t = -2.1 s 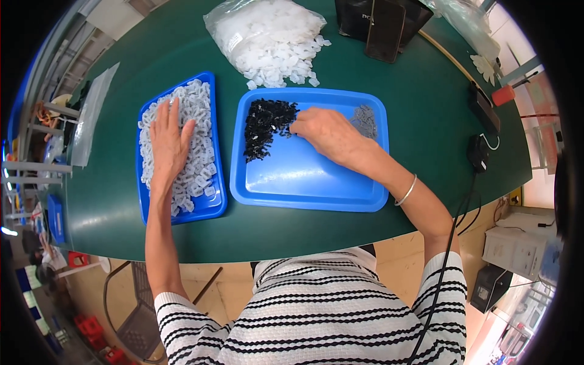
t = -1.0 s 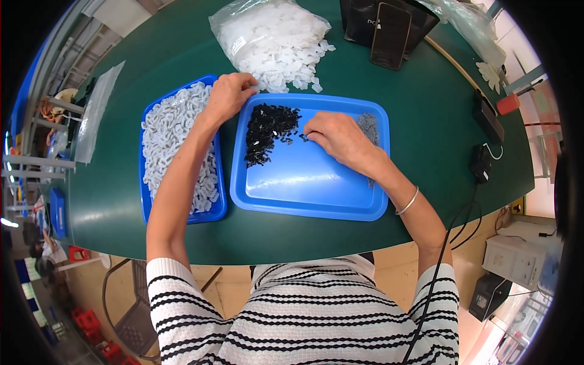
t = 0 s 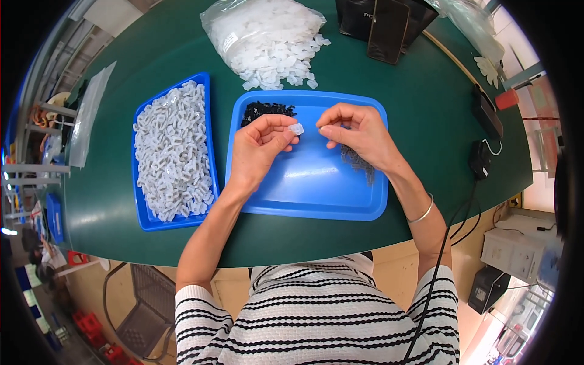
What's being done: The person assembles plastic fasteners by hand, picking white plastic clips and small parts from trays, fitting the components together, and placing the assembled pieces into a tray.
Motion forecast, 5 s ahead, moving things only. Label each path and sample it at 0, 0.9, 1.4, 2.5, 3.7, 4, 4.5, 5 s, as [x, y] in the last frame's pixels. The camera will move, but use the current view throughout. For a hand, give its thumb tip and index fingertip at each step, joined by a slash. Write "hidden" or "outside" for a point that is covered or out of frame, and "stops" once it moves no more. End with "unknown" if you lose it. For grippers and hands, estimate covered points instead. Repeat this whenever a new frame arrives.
white plastic clip: [296, 130] [304, 132] [307, 133] [309, 137] [307, 144] [308, 145] [310, 142] [305, 141]
small black plastic insert: [319, 129] [308, 136] [306, 136] [311, 137] [309, 144] [309, 145] [311, 142] [305, 141]
left hand: [293, 132]/[294, 120] [301, 138]/[299, 128] [303, 139]/[300, 130] [308, 141]/[305, 133] [303, 146]/[303, 139] [304, 147]/[305, 140] [305, 146]/[305, 137] [302, 144]/[302, 137]
right hand: [322, 132]/[323, 129] [315, 138]/[312, 122] [317, 133]/[316, 114] [311, 138]/[310, 114] [312, 146]/[305, 118] [312, 146]/[305, 118] [326, 133]/[318, 111] [351, 161]/[347, 157]

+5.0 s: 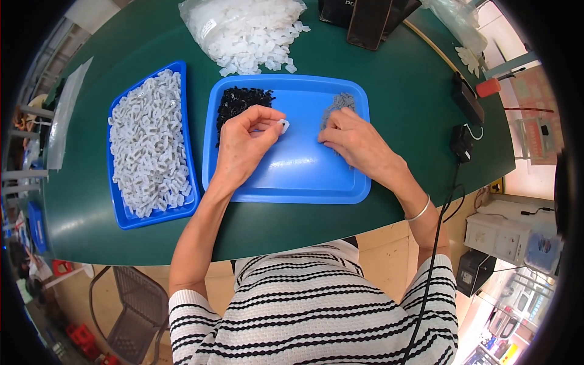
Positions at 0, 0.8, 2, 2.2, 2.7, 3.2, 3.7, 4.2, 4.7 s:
white plastic clip: hidden hidden hidden hidden hidden hidden hidden [222, 67] [276, 109]
small black plastic insert: hidden hidden hidden hidden hidden hidden hidden [275, 105] [303, 111]
tiny metal spring: hidden [303, 119] [290, 122] hidden hidden hidden hidden hidden hidden
left hand: [281, 128]/[281, 121] [281, 127]/[281, 120] [285, 128]/[284, 116] [285, 128]/[283, 118] [283, 127]/[288, 117] [133, 125]/[133, 118] [211, 71]/[210, 67] [215, 64]/[217, 67] [273, 109]/[279, 105]
right hand: [332, 145]/[328, 140] [306, 117]/[300, 117] [296, 124]/[299, 117] [291, 124]/[293, 116] [287, 132]/[297, 126] [293, 95]/[291, 92] [283, 101]/[284, 100] [297, 111]/[291, 108] [304, 111]/[301, 114]

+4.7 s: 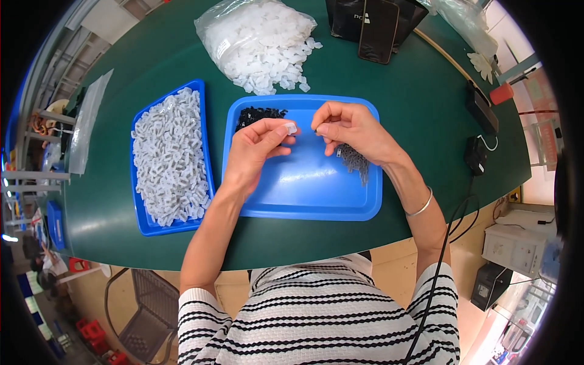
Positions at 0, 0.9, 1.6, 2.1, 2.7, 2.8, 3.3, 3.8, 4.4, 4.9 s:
white plastic clip: [290, 129] [301, 129] [299, 133] [301, 133] [301, 136] [302, 137] [304, 140] [302, 137] [294, 142] [302, 148]
small black plastic insert: [316, 130] [306, 132] [303, 134] [303, 134] [302, 137] [302, 139] [302, 138] [302, 138] [295, 142] [301, 147]
left hand: [288, 129]/[293, 124] [298, 130]/[297, 130] [300, 137]/[298, 133] [300, 139]/[298, 133] [299, 139]/[298, 133] [299, 140]/[298, 132] [297, 145]/[299, 131] [300, 143]/[299, 136] [294, 145]/[294, 141] [299, 150]/[300, 143]
right hand: [317, 131]/[314, 133] [312, 137]/[316, 131] [314, 140]/[312, 134] [307, 138]/[306, 134] [306, 141]/[305, 138] [304, 141]/[307, 139] [312, 143]/[315, 140] [308, 141]/[310, 137] [352, 112]/[351, 112] [342, 147]/[336, 142]

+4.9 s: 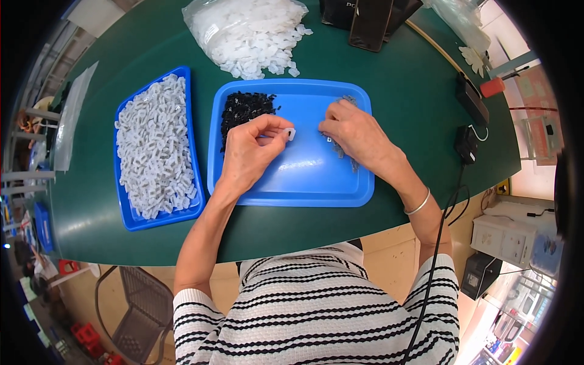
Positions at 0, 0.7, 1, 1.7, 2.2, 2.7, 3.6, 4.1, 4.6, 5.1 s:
white plastic clip: [290, 133] [288, 136] [287, 132] [288, 132] [292, 134] [192, 100] hidden hidden hidden hidden
white plastic clip: hidden hidden hidden hidden hidden hidden hidden [268, 98] [287, 114] [289, 115]
tiny metal spring: hidden [310, 125] [295, 126] [292, 130] hidden hidden hidden hidden hidden hidden
left hand: [287, 136]/[288, 129] [286, 137]/[288, 132] [287, 132]/[290, 127] [284, 132]/[286, 126] [285, 133]/[287, 126] [183, 102]/[179, 94] [240, 74]/[232, 72] [265, 99]/[267, 84] [282, 116]/[280, 109] [287, 124]/[285, 114]
right hand: [331, 133]/[325, 128] [323, 130]/[321, 125] [304, 128]/[306, 124] [301, 131]/[300, 118] [298, 133]/[296, 115] [297, 104]/[293, 96] [297, 110]/[299, 110] [299, 120]/[297, 117] [296, 125]/[298, 114] [299, 122]/[307, 109]

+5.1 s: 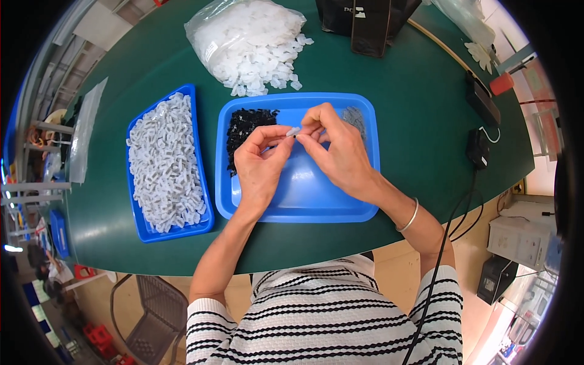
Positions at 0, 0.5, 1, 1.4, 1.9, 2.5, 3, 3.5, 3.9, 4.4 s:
white plastic clip: [293, 131] [295, 135] [292, 132] [296, 134] [300, 141] [296, 146] [297, 143] [296, 138] [295, 137] [300, 142]
left hand: [291, 140]/[289, 129] [294, 142]/[292, 133] [290, 137]/[290, 131] [294, 139]/[293, 132] [293, 145]/[294, 138] [293, 149]/[292, 144] [294, 142]/[296, 137] [294, 142]/[294, 133] [294, 143]/[293, 135] [298, 145]/[298, 138]
right hand: [303, 137]/[310, 125] [306, 139]/[305, 126] [301, 135]/[303, 110] [302, 139]/[301, 110] [316, 138]/[307, 124] [347, 164]/[344, 160] [316, 138]/[313, 135] [305, 134]/[306, 135] [303, 137]/[305, 139] [307, 143]/[309, 144]

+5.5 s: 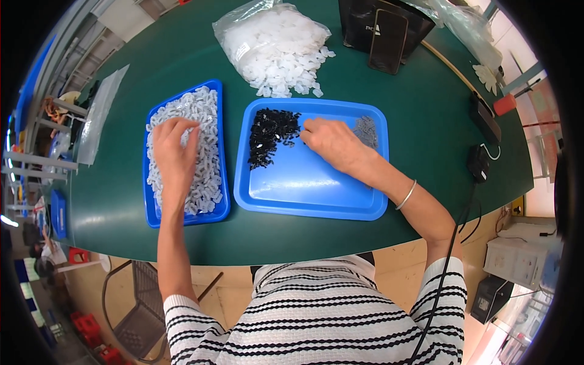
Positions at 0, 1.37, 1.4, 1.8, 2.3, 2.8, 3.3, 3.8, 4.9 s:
white plastic clip: hidden [313, 131] [313, 130] [320, 130] [323, 131] [321, 127] [322, 128] [323, 131] [308, 146]
small black plastic insert: hidden [323, 139] [322, 139] [323, 135] [323, 133] [322, 129] [322, 130] [324, 131] [309, 146]
left hand: [195, 130]/[196, 125] [311, 132]/[313, 123] [312, 132]/[314, 122] [315, 130]/[315, 127] [320, 138]/[318, 133] [318, 131]/[316, 127] [317, 132]/[316, 126] [317, 136]/[317, 127] [303, 149]/[304, 139]
right hand: [314, 142]/[314, 139] [328, 141]/[326, 136] [328, 142]/[327, 136] [328, 136]/[332, 127] [329, 136]/[333, 123] [325, 133]/[326, 131] [324, 137]/[325, 133] [326, 136]/[326, 133] [368, 175]/[368, 171]

